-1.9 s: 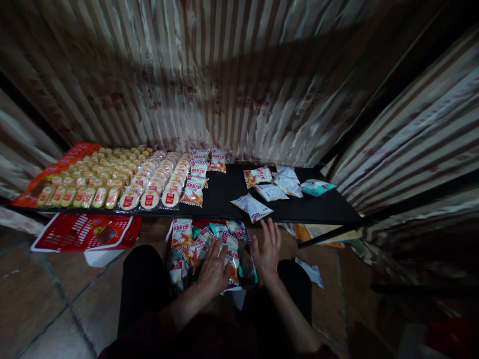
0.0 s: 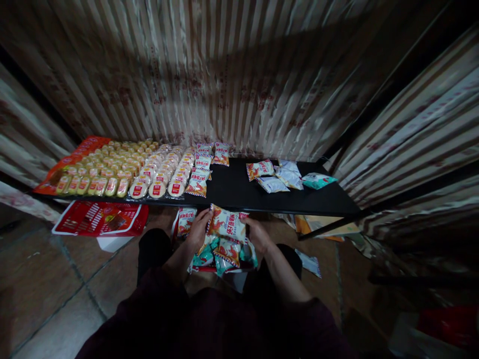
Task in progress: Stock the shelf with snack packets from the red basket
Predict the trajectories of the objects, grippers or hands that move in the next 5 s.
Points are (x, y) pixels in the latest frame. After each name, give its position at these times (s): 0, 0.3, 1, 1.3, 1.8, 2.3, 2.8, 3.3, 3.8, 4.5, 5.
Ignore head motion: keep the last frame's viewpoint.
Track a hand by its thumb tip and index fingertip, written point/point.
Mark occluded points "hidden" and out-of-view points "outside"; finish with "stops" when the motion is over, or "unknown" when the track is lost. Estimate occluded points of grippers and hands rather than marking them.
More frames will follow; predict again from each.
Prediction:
white and orange snack packet: (227, 224) (227, 222) (226, 222) (223, 221) (221, 219) (218, 213) (224, 209) (233, 211) (229, 213) (230, 204) (226, 210)
right hand: (239, 220)/(236, 220) (236, 209)/(234, 208) (238, 205)/(235, 206) (231, 212)/(229, 214) (231, 214)/(230, 211) (227, 222)/(227, 213) (227, 223)/(230, 209) (232, 220)/(232, 211) (233, 219)/(229, 213) (230, 224)/(236, 205) (236, 213)/(240, 205)

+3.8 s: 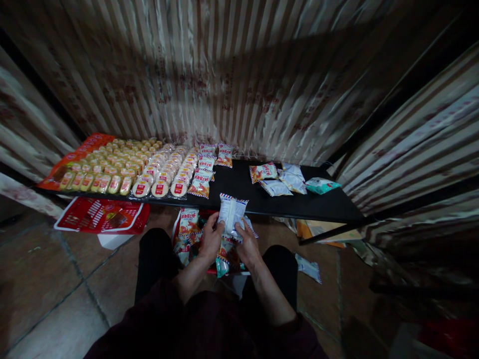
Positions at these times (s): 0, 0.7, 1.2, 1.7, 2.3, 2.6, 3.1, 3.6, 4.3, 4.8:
white and orange snack packet: (231, 215) (233, 206) (229, 212) (231, 206) (228, 195) (228, 189) (231, 174) (228, 166) stops
left hand: (224, 222)/(222, 213) (237, 222)/(231, 209) (229, 216)/(228, 208) (229, 207)/(227, 204) (222, 199)/(219, 191) (223, 195)/(221, 186) (228, 186)/(225, 176) (229, 178)/(226, 170) (230, 173)/(227, 167) (230, 173)/(227, 168)
right hand: (236, 222)/(232, 215) (232, 227)/(239, 208) (239, 216)/(243, 207) (238, 211)/(238, 208) (233, 202)/(238, 195) (234, 195)/(237, 189) (235, 182)/(238, 178) (233, 173)/(236, 168) (231, 171)/(234, 166) (229, 171)/(232, 165)

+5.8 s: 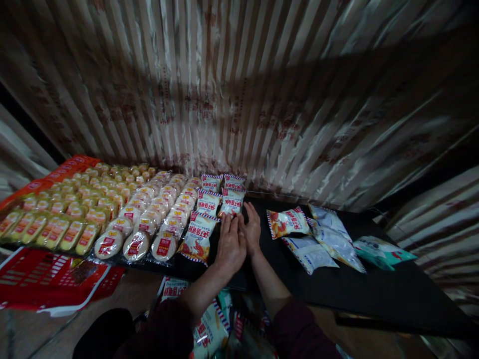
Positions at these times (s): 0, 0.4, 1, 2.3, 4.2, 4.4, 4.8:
white and orange snack packet: (174, 290) (174, 290) (174, 290) (174, 290) (189, 306) (199, 316) (209, 313)
left hand: (239, 234)/(237, 216) (210, 245)/(209, 225) (202, 245)/(199, 227) (213, 317)/(225, 299) (178, 342)/(179, 314) outside/(181, 324) outside/(192, 339)
right hand: (240, 214)/(243, 204) (225, 227)/(225, 216) (215, 227)/(215, 217) (224, 316)/(221, 294) outside/(195, 354) outside/(211, 355) outside/(225, 348)

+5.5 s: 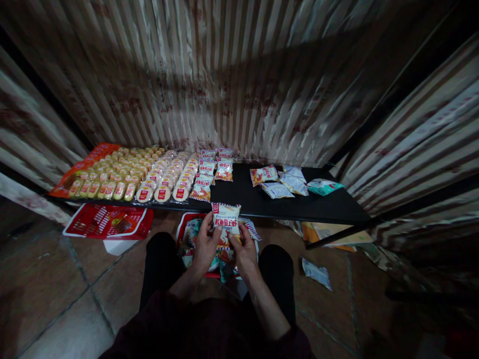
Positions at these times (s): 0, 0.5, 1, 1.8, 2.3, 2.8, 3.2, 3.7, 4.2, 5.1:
white and orange snack packet: (226, 222) (226, 223) (231, 211) (222, 211) (224, 221) (224, 222) (221, 224) (224, 223) (236, 219) (248, 223)
left hand: (219, 226)/(213, 214) (219, 216)/(219, 211) (224, 219)/(224, 209) (227, 217)/(224, 209) (233, 231)/(230, 221) (233, 235)/(231, 225) (227, 227)/(226, 217) (225, 222)/(227, 215) (230, 220)/(231, 213) (244, 234)/(239, 225)
right hand: (230, 233)/(235, 221) (233, 231)/(236, 218) (236, 222)/(241, 210) (223, 234)/(226, 215) (233, 215)/(227, 209) (231, 218)/(226, 211) (229, 227)/(228, 216) (228, 228)/(232, 216) (230, 230)/(240, 213) (255, 227)/(252, 219)

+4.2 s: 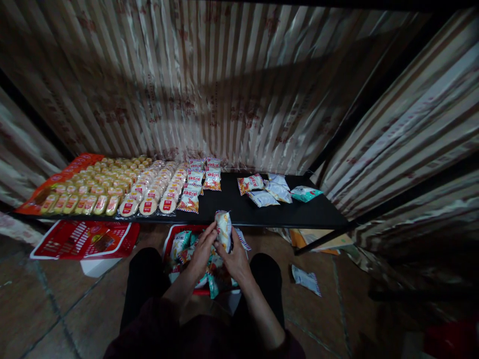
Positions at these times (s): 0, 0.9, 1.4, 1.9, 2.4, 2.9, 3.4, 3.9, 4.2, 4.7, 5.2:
white and orange snack packet: (223, 230) (234, 234) (229, 230) (226, 224) (222, 211) (219, 199) (218, 189) (217, 186) stops
left hand: (216, 231)/(218, 224) (230, 246)/(226, 236) (226, 241)/(221, 232) (220, 231)/(218, 228) (214, 217)/(214, 214) (212, 210)/(209, 201) (213, 204)/(213, 194) (214, 202)/(213, 192) (214, 203)/(213, 192) (215, 205)/(214, 194) (215, 207)/(214, 194)
right hand: (217, 242)/(227, 224) (241, 237)/(239, 229) (235, 237)/(238, 226) (232, 229)/(236, 220) (226, 216)/(232, 208) (224, 203)/(229, 195) (223, 194)/(227, 188) (221, 191)/(226, 184) (221, 190)/(225, 183) (219, 191)/(224, 182) (218, 193)/(224, 183)

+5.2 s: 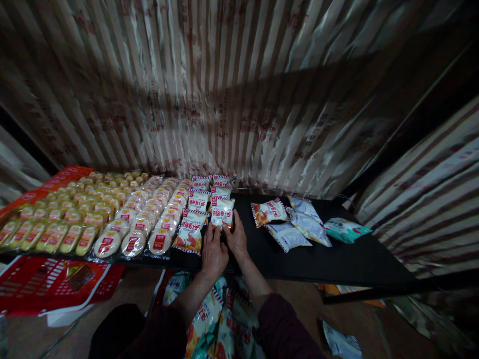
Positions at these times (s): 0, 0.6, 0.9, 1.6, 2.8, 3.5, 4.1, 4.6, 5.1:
white and orange snack packet: (239, 330) (239, 330) (239, 330) (239, 330) (232, 331) (231, 329) (238, 349) (223, 320) (221, 308)
left hand: (221, 246)/(219, 227) (220, 253)/(219, 230) (218, 271)/(221, 250) (226, 358)/(225, 320) outside/(224, 320) (231, 347)/(223, 305) outside/(228, 323) (217, 322)/(215, 304) (210, 306)/(210, 298)
right hand: (225, 225)/(233, 211) (226, 230)/(236, 219) (226, 249)/(231, 235) (248, 334)/(244, 311) (244, 320)/(245, 305) (248, 316)/(246, 306) (246, 304)/(248, 307) (236, 331)/(231, 309) (235, 331)/(233, 306)

